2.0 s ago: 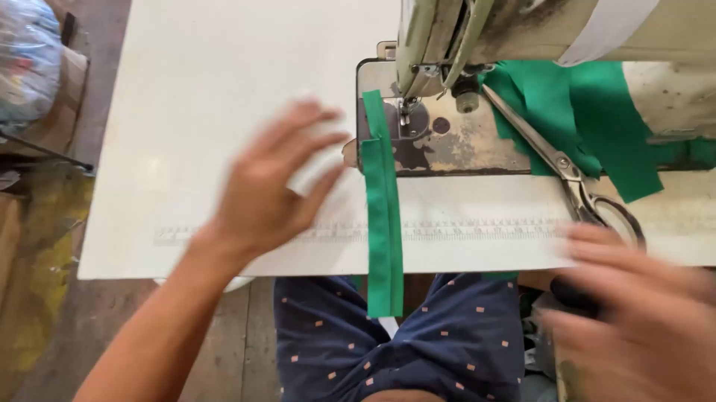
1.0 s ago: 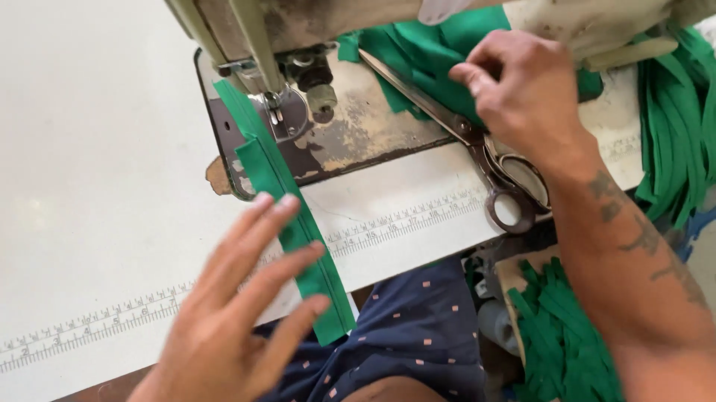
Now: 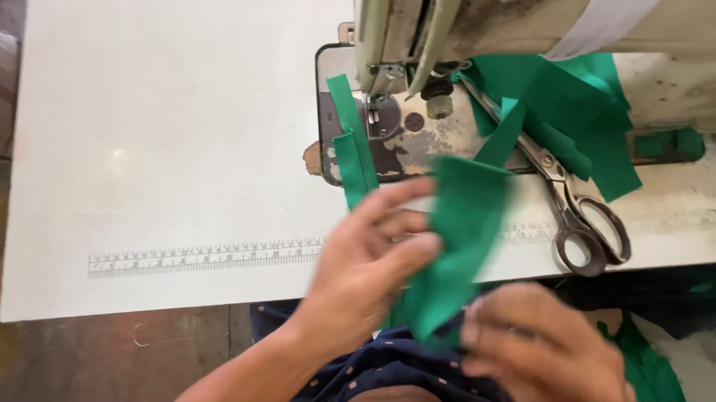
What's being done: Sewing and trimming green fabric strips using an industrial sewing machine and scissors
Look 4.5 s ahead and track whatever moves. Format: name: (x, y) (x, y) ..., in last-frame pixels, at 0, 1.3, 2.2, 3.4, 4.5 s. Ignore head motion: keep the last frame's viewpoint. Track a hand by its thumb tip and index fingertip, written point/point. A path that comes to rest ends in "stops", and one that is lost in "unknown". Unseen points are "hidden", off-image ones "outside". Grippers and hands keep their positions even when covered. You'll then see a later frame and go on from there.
green zipper with fabric strip attached: (358, 179) (358, 179) (358, 179) (361, 224) (362, 214)
green fabric strip with folded edge: (461, 240) (535, 235) (506, 267) (391, 253) (390, 245)
left hand: (434, 242)/(433, 187) (505, 279)/(531, 230) (499, 196)/(493, 209) (365, 154)/(361, 162) (369, 151)/(366, 132)
right hand: (466, 372)/(462, 341) (505, 252)/(549, 215) (460, 270)/(451, 251) (391, 330)/(380, 330) (398, 320)/(388, 327)

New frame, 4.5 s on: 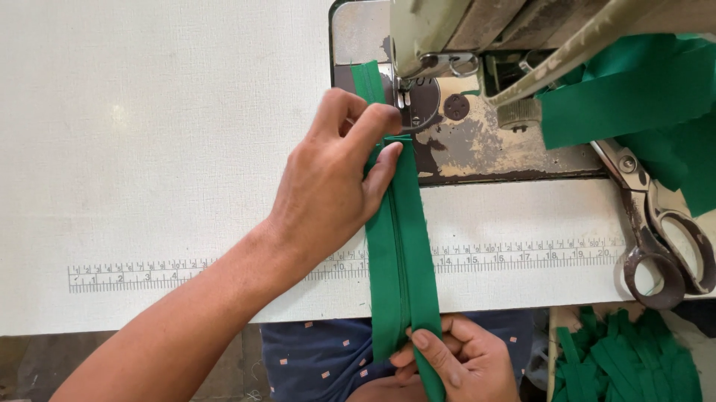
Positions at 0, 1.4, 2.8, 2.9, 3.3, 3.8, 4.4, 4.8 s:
green zipper with fabric strip attached: (384, 221) (394, 203) (398, 199) (399, 200) (401, 188) (395, 193) (398, 185) (398, 184)
green fabric strip with folded edge: (416, 257) (422, 223) (425, 204) (426, 198) stops
left hand: (397, 148)/(394, 124) (407, 217)/(393, 158) (402, 195)/(407, 143) (403, 192)/(407, 141) (402, 183)/(405, 135) (400, 183)/(404, 134) (399, 188)/(403, 146) (400, 189)/(403, 144)
right hand: (419, 331)/(407, 336) (405, 241)/(401, 161) (412, 213)/(403, 123) (412, 210)/(407, 122) (413, 207)/(407, 118) (412, 207)/(409, 117) (407, 201)/(407, 118) (407, 202)/(406, 117)

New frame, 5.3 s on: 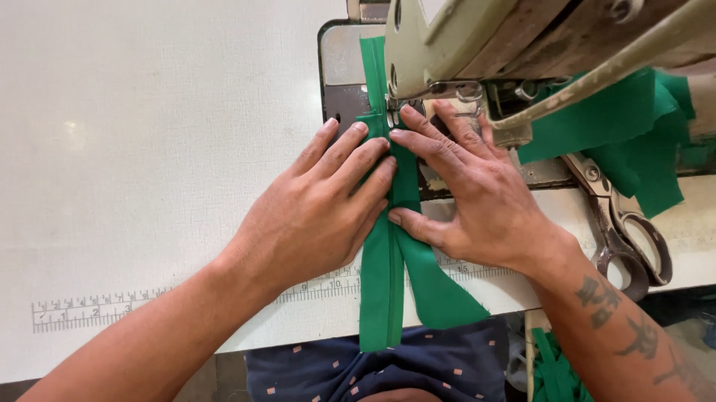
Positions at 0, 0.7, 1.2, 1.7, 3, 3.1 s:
green fabric strip with folded edge: (409, 207) (410, 207) (409, 206) (409, 209) (416, 220) (416, 221)
left hand: (388, 205)/(392, 162) (387, 200)/(385, 163) (387, 200)/(384, 160) (379, 201)/(394, 165) (405, 213)/(399, 133) (405, 213)/(399, 132)
right hand: (397, 217)/(393, 135) (398, 217)/(393, 137) (396, 219)/(392, 137) (396, 221)/(393, 137) (419, 172)/(414, 165) (422, 169)/(418, 161)

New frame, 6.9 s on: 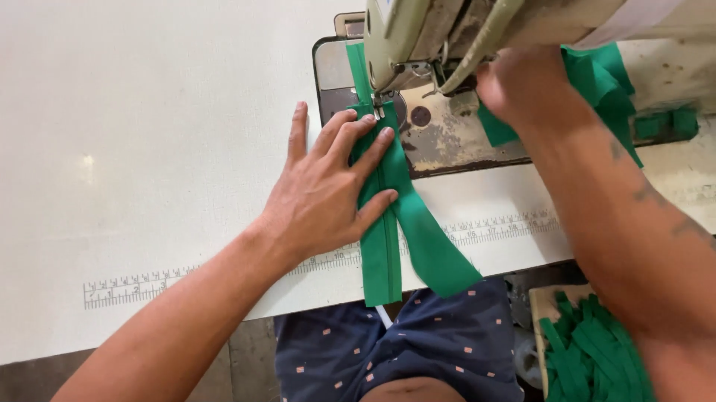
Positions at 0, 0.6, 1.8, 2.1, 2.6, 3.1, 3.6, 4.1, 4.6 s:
green zipper with fabric strip attached: (375, 182) (379, 170) (377, 167) (373, 168) (370, 168) (375, 172) (369, 159) (364, 122) (359, 104)
green fabric strip with folded edge: (412, 207) (432, 207) (407, 219) (408, 217) (406, 216) (404, 211) (398, 216) (395, 174) (394, 143)
left hand: (397, 197)/(388, 129) (397, 253)/(386, 205) (395, 240)/(393, 196) (396, 247)/(394, 204) (399, 248)/(394, 210) (399, 250)/(397, 213) (384, 244)/(378, 203) (378, 201)/(373, 163) (381, 192)/(387, 159)
right hand: (490, 71)/(481, 64) (464, 268)/(504, 242) (433, 312)/(429, 308) (424, 312)/(429, 315) (422, 315)/(428, 317) (398, 245)/(387, 181) (392, 248)/(383, 195) (392, 203)/(381, 153) (413, 206)/(426, 137)

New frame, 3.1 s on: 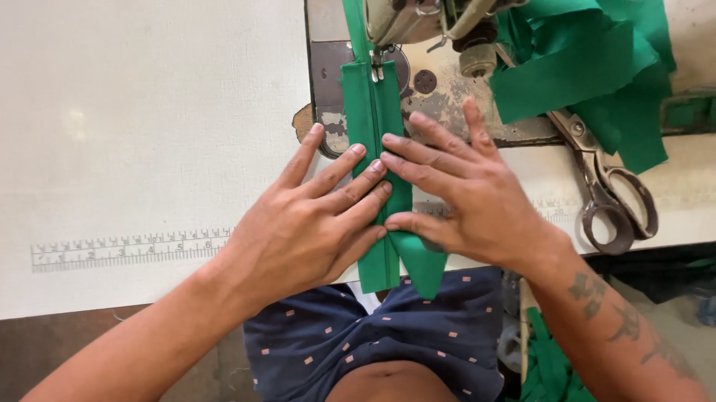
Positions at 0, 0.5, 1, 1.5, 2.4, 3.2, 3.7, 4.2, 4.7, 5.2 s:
green zipper with fabric strip attached: (369, 140) (363, 125) (362, 81) (357, 57) (360, 75) (358, 77) (352, 44) (356, 36) (355, 40) (358, 28)
green fabric strip with folded edge: (398, 188) (392, 192) (392, 145) (394, 108) (396, 117) (391, 105) (388, 78) stops
left hand: (389, 231)/(390, 188) (373, 223)/(370, 176) (371, 174)/(368, 130) (374, 163)/(385, 126) (380, 201)/(389, 171) (378, 204)/(377, 176) (370, 168)/(376, 142) (366, 177)/(383, 146) (371, 167)/(380, 141) (371, 167)/(387, 139)
right hand: (389, 224)/(382, 152) (382, 228)/(377, 168) (386, 178)/(378, 119) (409, 182)/(431, 103) (393, 223)/(409, 239) (389, 206)/(384, 158) (387, 170)/(378, 133) (388, 191)/(379, 150) (390, 190)/(395, 145) (391, 215)/(406, 184)

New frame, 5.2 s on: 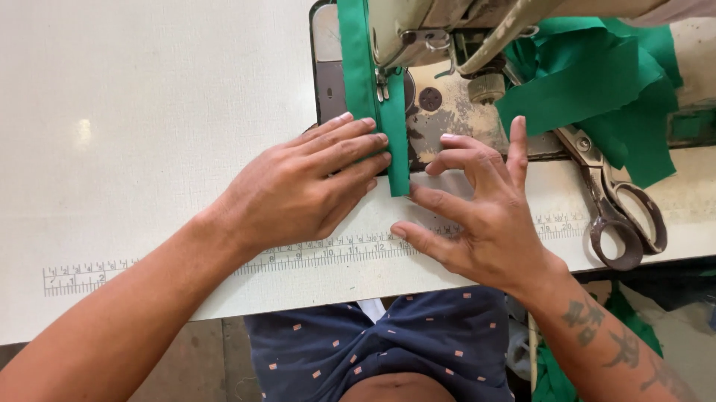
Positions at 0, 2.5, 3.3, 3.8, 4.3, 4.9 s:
green zipper with fabric strip attached: (358, 50) outside outside outside (107, 122) (152, 231)
green fabric strip with folded edge: (393, 95) (387, 94) outside outside (171, 91) (173, 182)
large metal scissors: (585, 148) (585, 148) (585, 148) (585, 148) (585, 148) (568, 204)
left hand: (373, 186)/(389, 158) (374, 1)/outside (378, 1)/outside outside (213, 138)/(122, 63) (319, 232)/(254, 142)
right hand: (395, 233)/(409, 201) (688, 144)/(701, 127) unknown

